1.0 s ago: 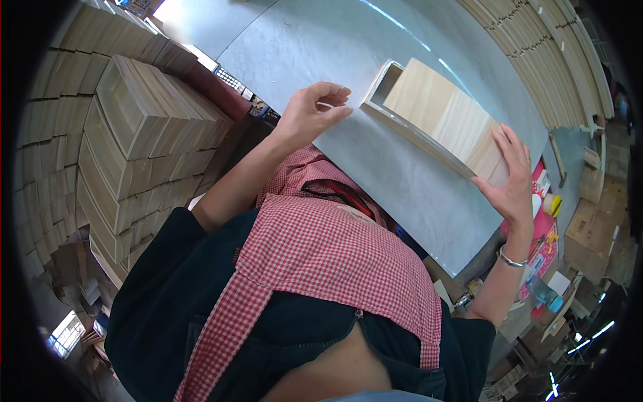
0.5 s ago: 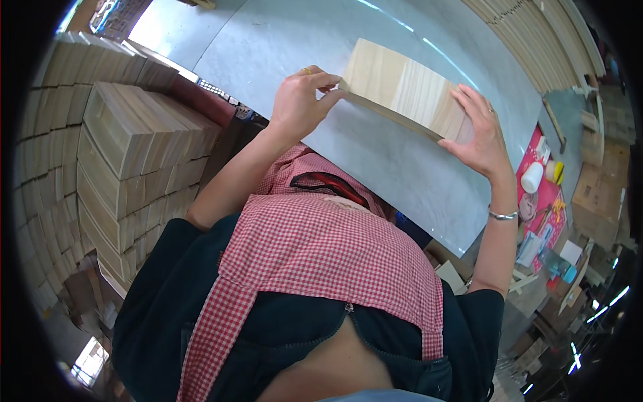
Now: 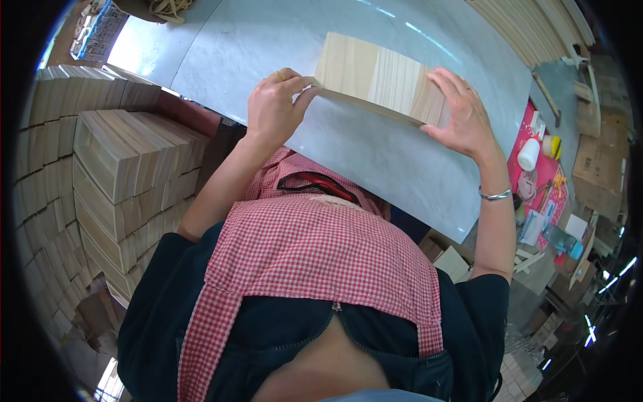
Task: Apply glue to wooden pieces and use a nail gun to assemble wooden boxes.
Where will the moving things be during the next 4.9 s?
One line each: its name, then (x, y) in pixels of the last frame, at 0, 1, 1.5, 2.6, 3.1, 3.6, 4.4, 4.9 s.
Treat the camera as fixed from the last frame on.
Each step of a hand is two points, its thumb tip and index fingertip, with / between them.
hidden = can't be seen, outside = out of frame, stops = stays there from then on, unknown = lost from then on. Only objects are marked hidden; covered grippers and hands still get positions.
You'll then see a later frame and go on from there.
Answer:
light wooden panel: (387, 77) (394, 82) (381, 91) (373, 93) (375, 93) (380, 90) stops
yellow pneumatic nail gun: hidden (512, 219) (512, 219) (512, 219) (512, 219) (514, 215) (491, 189) (497, 173)
left hand: (313, 89)/(309, 84) (305, 88)/(301, 82) (278, 106)/(271, 92) (419, 139)/(421, 116) (420, 134)/(421, 112) (425, 135)/(430, 110) (431, 137)/(436, 108) (430, 138)/(434, 111)
right hand: (432, 125)/(430, 75) (458, 144)/(459, 142) (446, 155)/(446, 151) (450, 115)/(453, 113) (490, 172)/(504, 171) (504, 224)/(511, 228) (474, 204)/(478, 206) (477, 188)/(478, 197)

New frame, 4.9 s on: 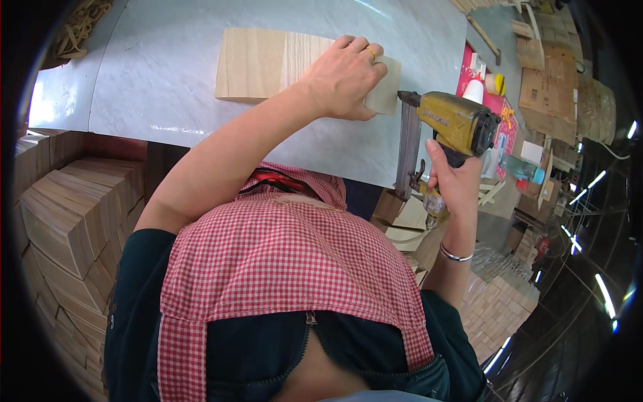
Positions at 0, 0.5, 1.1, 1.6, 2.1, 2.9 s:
light wooden panel: (307, 65) (308, 66) (308, 68) (303, 63) (333, 56) (335, 56)
yellow pneumatic nail gun: (450, 128) (451, 120) (453, 82) (457, 84) (443, 119) (429, 103)
left hand: (369, 101)/(369, 72) (370, 101)/(370, 71) (370, 101)/(373, 69) (351, 107)/(359, 60) (275, 78)/(285, 41) (287, 81)/(290, 46)
right hand: (431, 144)/(433, 152) (433, 138)/(436, 145) (441, 101)/(444, 106) (442, 103)/(445, 113) (430, 138)/(435, 141) (416, 127)/(424, 125)

